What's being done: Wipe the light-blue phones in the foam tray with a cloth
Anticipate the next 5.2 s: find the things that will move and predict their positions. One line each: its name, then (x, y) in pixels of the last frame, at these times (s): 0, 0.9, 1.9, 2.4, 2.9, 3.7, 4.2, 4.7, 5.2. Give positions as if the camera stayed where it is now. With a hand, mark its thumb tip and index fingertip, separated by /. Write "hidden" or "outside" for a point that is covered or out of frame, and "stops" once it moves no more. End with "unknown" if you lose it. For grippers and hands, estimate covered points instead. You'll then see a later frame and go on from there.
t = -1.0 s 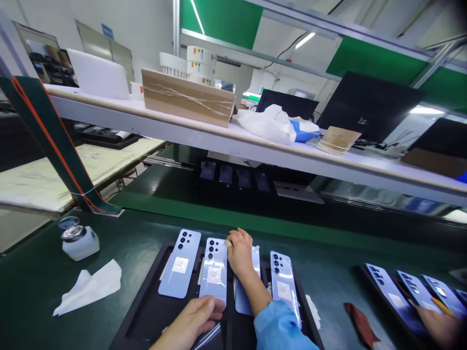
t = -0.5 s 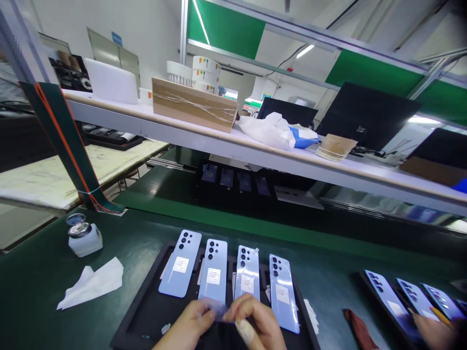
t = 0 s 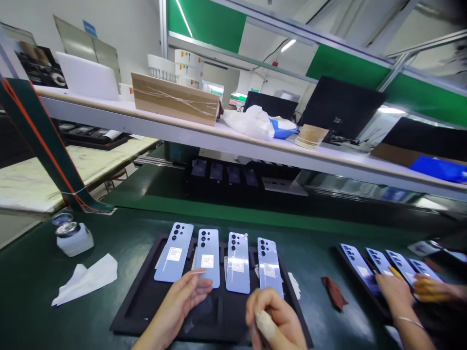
clear plastic protective films: (200, 303) (244, 300) (260, 317) (238, 301) (246, 298) (279, 311) (284, 301) (287, 307) (290, 313)
left hand: (199, 276)/(208, 274) (242, 289)/(247, 293) (258, 310)/(259, 324) (234, 269)/(239, 271) (253, 269)/(254, 265) (282, 302)/(281, 307) (283, 303)/(288, 312) unknown
right hand: (252, 306)/(249, 314) (256, 237)/(252, 232) (298, 325)/(291, 328) (287, 346)/(279, 349) unknown

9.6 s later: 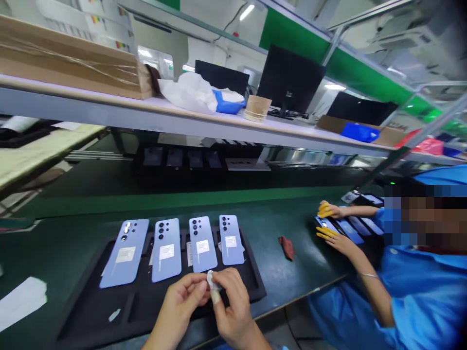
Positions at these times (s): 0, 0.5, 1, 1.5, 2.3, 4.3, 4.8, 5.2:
small white wiping cloth: (212, 281) (203, 289) (199, 301) (202, 287) (192, 294) (179, 266) (176, 260) (174, 255)
white solvent dispenser bottle with metal lid: hidden outside outside outside outside outside outside (30, 245)
left hand: (209, 283)/(213, 278) (198, 285)/(201, 285) (188, 291)/(192, 285) (194, 303)/(204, 289) (183, 281)/(187, 280) (108, 287)/(118, 272) outside (34, 248)/(2, 241)
right hand: (219, 297)/(213, 280) (208, 304)/(210, 276) (212, 280)/(213, 270) (205, 277)/(206, 264) (211, 289)/(208, 265) (176, 265)/(181, 260) unknown

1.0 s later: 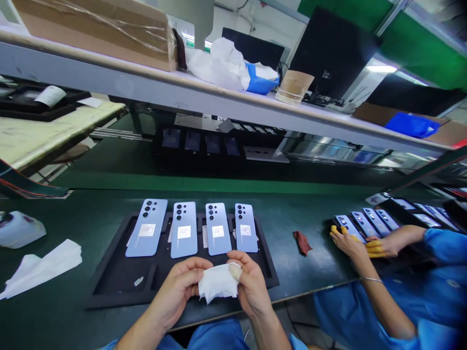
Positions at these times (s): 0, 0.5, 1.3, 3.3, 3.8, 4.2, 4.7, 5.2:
small white wiping cloth: (218, 283) (221, 270) (211, 275) (197, 247) (194, 241) (192, 236) (189, 231) (131, 217)
white solvent dispenser bottle with metal lid: (19, 229) (19, 229) (19, 229) (19, 229) (15, 225) (66, 212) stops
left hand: (208, 272)/(211, 267) (214, 284)/(223, 273) (204, 262)/(206, 261) (135, 258)/(143, 246) (26, 221)/outside (69, 215)/(43, 206) (64, 209)/(53, 202) (61, 211)/(58, 205)
right hand: (232, 265)/(231, 255) (225, 261)/(225, 249) (230, 274)/(226, 250) (195, 246)/(198, 241) unknown

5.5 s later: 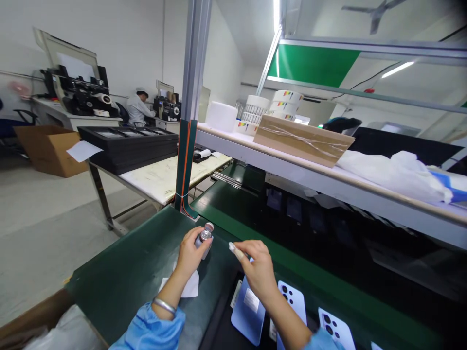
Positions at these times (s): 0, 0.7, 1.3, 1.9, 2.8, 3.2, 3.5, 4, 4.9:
small white wiping cloth: (233, 248) (203, 232) (225, 228) (259, 272) (262, 268) (262, 260) (261, 257) (264, 269) (350, 333)
left hand: (208, 239)/(206, 231) (187, 236)/(177, 218) (200, 247)/(193, 231) (239, 326)/(244, 333) (244, 327)/(243, 330) (246, 327)/(243, 329) (248, 325)/(243, 329) (249, 326)/(243, 331) (252, 323)/(245, 332)
right hand: (236, 249)/(232, 249) (206, 233)/(201, 228) (229, 233)/(228, 227) (260, 277)/(252, 261) (262, 270)/(257, 255) (261, 264)/(257, 253) (263, 267)/(259, 257) (261, 267)/(256, 257) (349, 324)/(346, 315)

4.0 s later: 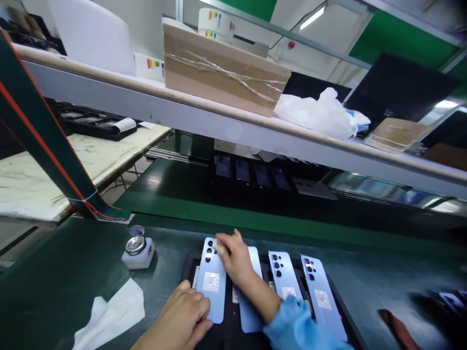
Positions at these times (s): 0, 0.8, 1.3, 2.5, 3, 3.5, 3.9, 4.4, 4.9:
small white wiping cloth: (217, 246) (291, 272) (355, 348) (252, 277) (250, 269) (249, 257) (250, 257) (251, 269) (281, 267)
left hand: (208, 315)/(202, 324) (209, 314)/(204, 325) (225, 313)/(224, 304) (283, 348)/(288, 326) (282, 339)/(290, 328) (282, 341)/(291, 327) outside/(294, 328) outside/(297, 327) outside
right hand: (214, 246)/(208, 238) (290, 266)/(287, 258) (356, 339)/(348, 327) (255, 273)/(246, 270) (256, 267)/(246, 264) (254, 261)/(247, 256) (251, 256)/(244, 252) (257, 269)/(249, 268) (283, 269)/(277, 260)

